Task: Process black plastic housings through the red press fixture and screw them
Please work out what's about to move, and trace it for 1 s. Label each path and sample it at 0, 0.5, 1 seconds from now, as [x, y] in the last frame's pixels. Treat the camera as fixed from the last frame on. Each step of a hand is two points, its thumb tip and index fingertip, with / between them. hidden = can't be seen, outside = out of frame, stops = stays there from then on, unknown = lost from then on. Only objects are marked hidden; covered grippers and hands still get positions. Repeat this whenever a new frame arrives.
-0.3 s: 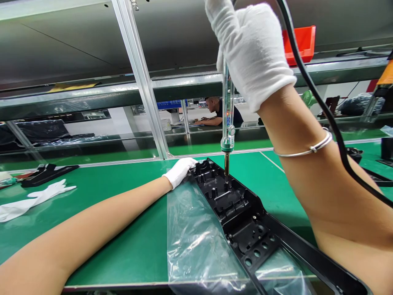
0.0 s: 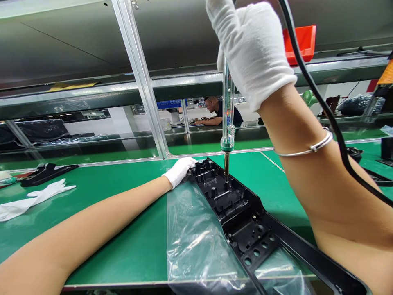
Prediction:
right hand: outside/[219, 61] outside/[210, 52] outside/[228, 56]

